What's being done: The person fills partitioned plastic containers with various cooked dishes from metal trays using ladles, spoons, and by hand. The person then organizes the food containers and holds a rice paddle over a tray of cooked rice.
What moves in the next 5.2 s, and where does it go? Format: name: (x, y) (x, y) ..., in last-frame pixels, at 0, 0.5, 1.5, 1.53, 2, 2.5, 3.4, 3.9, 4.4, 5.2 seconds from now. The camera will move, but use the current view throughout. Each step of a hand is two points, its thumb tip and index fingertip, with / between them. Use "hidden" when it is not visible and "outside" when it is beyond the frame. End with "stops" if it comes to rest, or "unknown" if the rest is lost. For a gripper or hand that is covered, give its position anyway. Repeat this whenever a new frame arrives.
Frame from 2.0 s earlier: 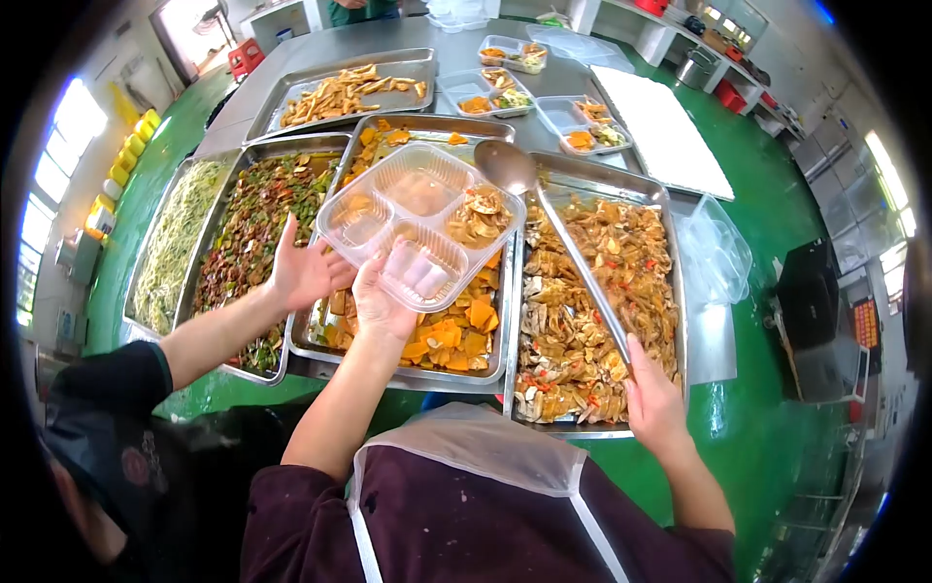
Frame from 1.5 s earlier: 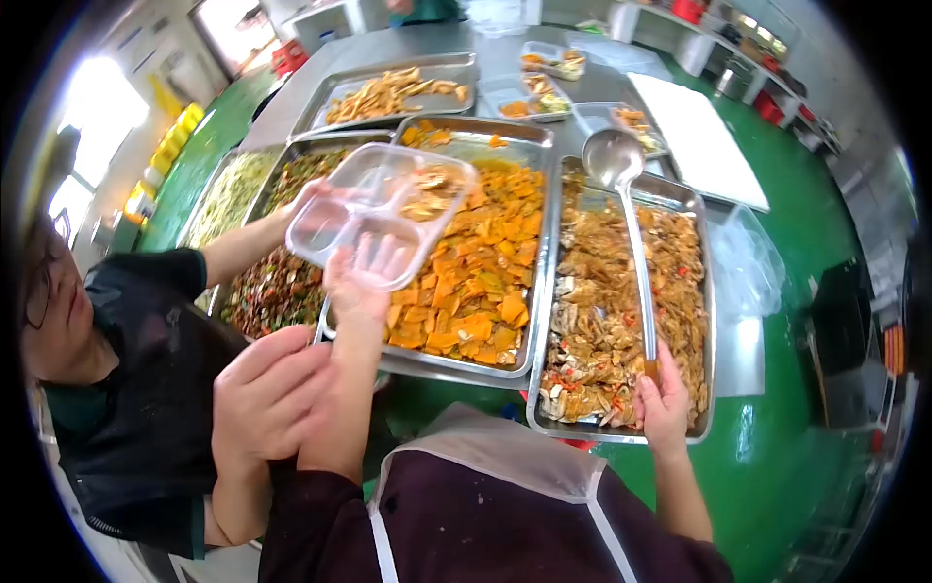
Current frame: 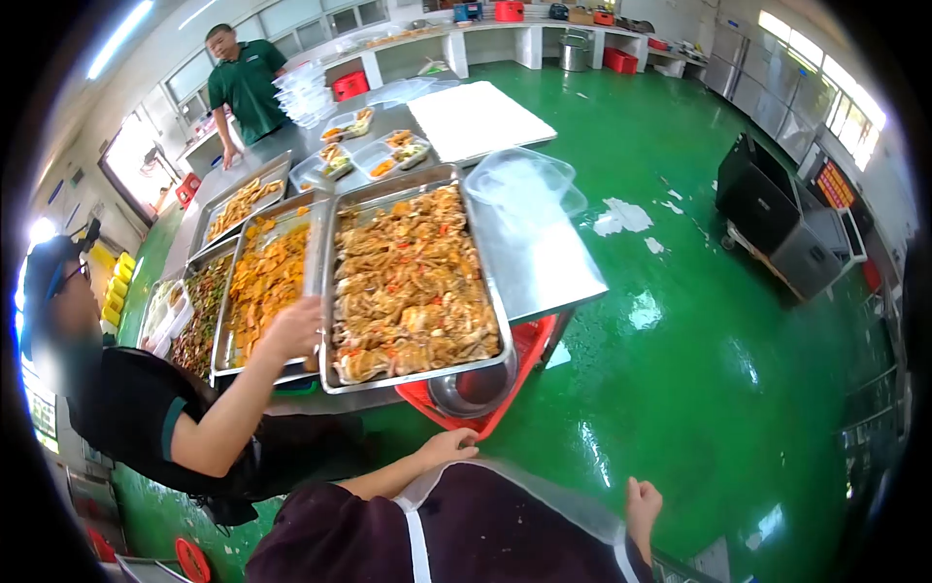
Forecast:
left hand: (475, 452)/(474, 438) (566, 265)/(562, 253) (619, 160)/(613, 160) (616, 159)/(611, 158) (559, 113)/(552, 110) (513, 76)/(503, 76) (415, 78)/(405, 90) (415, 92)/(410, 105) (401, 87)/(400, 98) (431, 64)/(428, 65)
right hand: (631, 479)/(628, 493) (650, 424)/(651, 424) (681, 192)/(678, 191) (666, 179)/(663, 179) (683, 194)/(682, 194) (606, 128)/(606, 130) (469, 67)/(466, 69) (414, 73)/(404, 72) (390, 84)/(383, 86) (380, 74)/(373, 74)

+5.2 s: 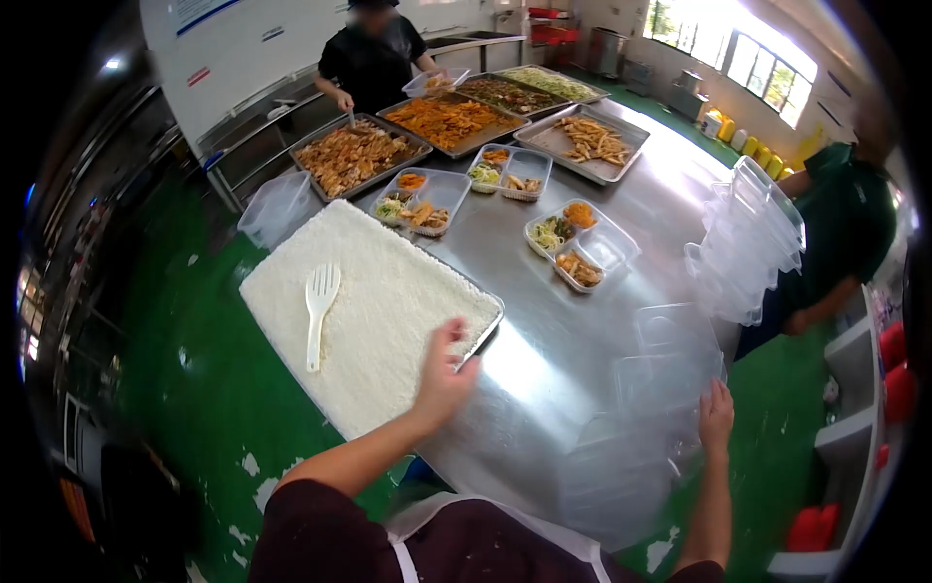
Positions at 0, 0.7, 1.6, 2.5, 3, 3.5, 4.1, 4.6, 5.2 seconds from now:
metal tray of cooked rice: (364, 309) (369, 314) (397, 334) (437, 335) stops
white slotted rice paddle: (317, 309) (317, 309) (317, 309) (317, 309) (317, 309) (401, 341) (405, 319) (453, 334) (414, 305)
left hand: (476, 362)/(460, 323) (239, 303)/(226, 296) (249, 315)/(254, 320) (279, 335)/(290, 337) (339, 453)/(338, 438) (333, 439)/(336, 428) (312, 411)/(314, 402) (255, 339)/(249, 330) (347, 203)/(349, 198)
right hand: (704, 400)/(712, 382) (444, 392)/(438, 395) (499, 399)/(479, 409) (527, 426)/(538, 417) (403, 430)/(403, 424) (385, 407)/(393, 395) (399, 361)/(414, 348) (425, 389)/(447, 381) (383, 363)/(398, 357)

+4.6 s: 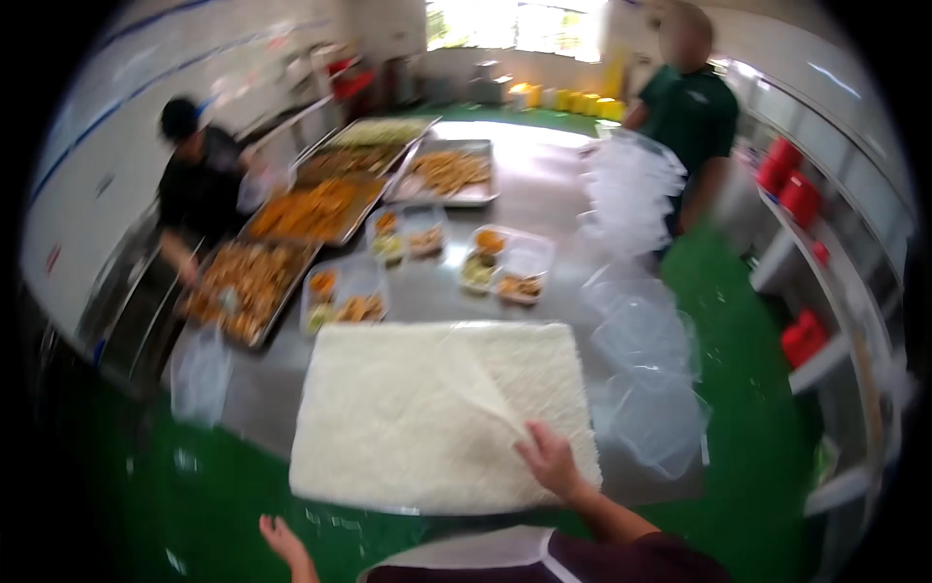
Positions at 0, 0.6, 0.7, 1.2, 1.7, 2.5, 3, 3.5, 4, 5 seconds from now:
white slotted rice paddle: (485, 391) (264, 350) (260, 354) (313, 363) (338, 365) (341, 360) (331, 357) (341, 368) (250, 370) (227, 420)
clear meal container with pumpkin, greens and meat: (345, 296) (345, 296) (345, 296) (345, 296) (346, 286) (332, 279) (334, 279) (315, 250) (276, 298) (282, 413)
left hand: (278, 516)/(264, 511) (283, 330)/(279, 325) (291, 314)/(285, 312) (316, 292)/(317, 302) (316, 284)/(317, 294) (305, 273)/(318, 274) (311, 276)/(325, 276) (293, 264)/(307, 255) (251, 323)/(275, 305) (250, 443)/(280, 411)
right hand: (517, 443)/(525, 426) (465, 451)/(473, 437) (456, 456)/(462, 441) (458, 464)/(467, 454) (462, 469)/(484, 455) (461, 463)/(488, 452) (456, 462)/(483, 452) (470, 470)/(493, 457) (452, 465)/(462, 450) (461, 445)/(466, 430)

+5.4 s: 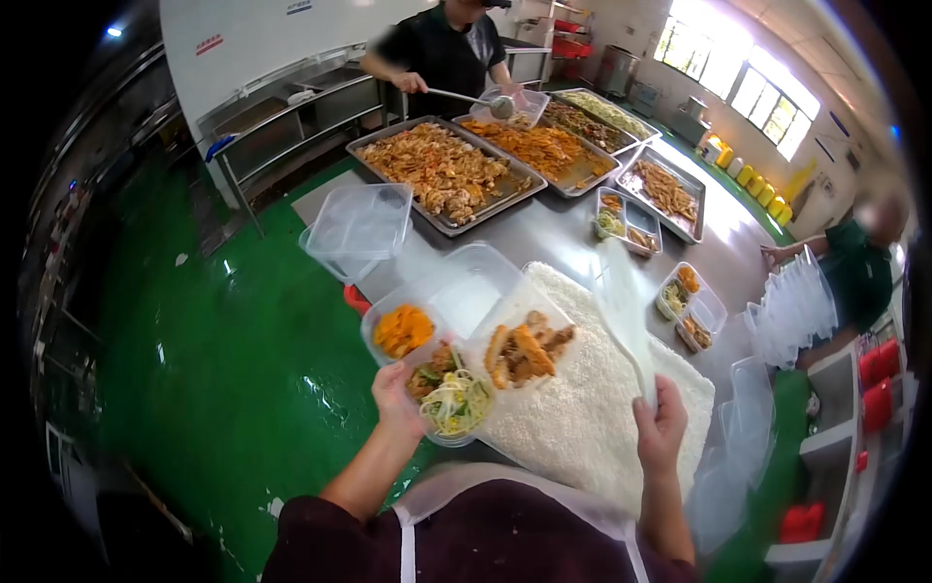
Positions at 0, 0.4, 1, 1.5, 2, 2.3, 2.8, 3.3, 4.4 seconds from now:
white slotted rice paddle: (625, 321) (613, 197) (642, 436) (649, 433) (666, 403) (656, 359) (655, 392) (656, 400) (651, 398)
clear meal container with pumpkin, greens and meat: (466, 340) (467, 326) (552, 363) (553, 364) (533, 352) (495, 349) (517, 360) stops
left hand: (398, 364)/(440, 337) (388, 347)/(434, 331) (483, 358)/(522, 351) (486, 356)/(525, 351) (459, 354)/(497, 347) (425, 361)/(465, 346) (443, 362)/(485, 352) stops
right hand: (638, 400)/(645, 377) (633, 282)/(649, 262) (622, 489)/(627, 479) (628, 489)/(632, 480) (646, 464)/(655, 453) (647, 428)/(655, 413) (643, 454)/(654, 440) (639, 466)/(647, 452) (634, 466)/(644, 450)

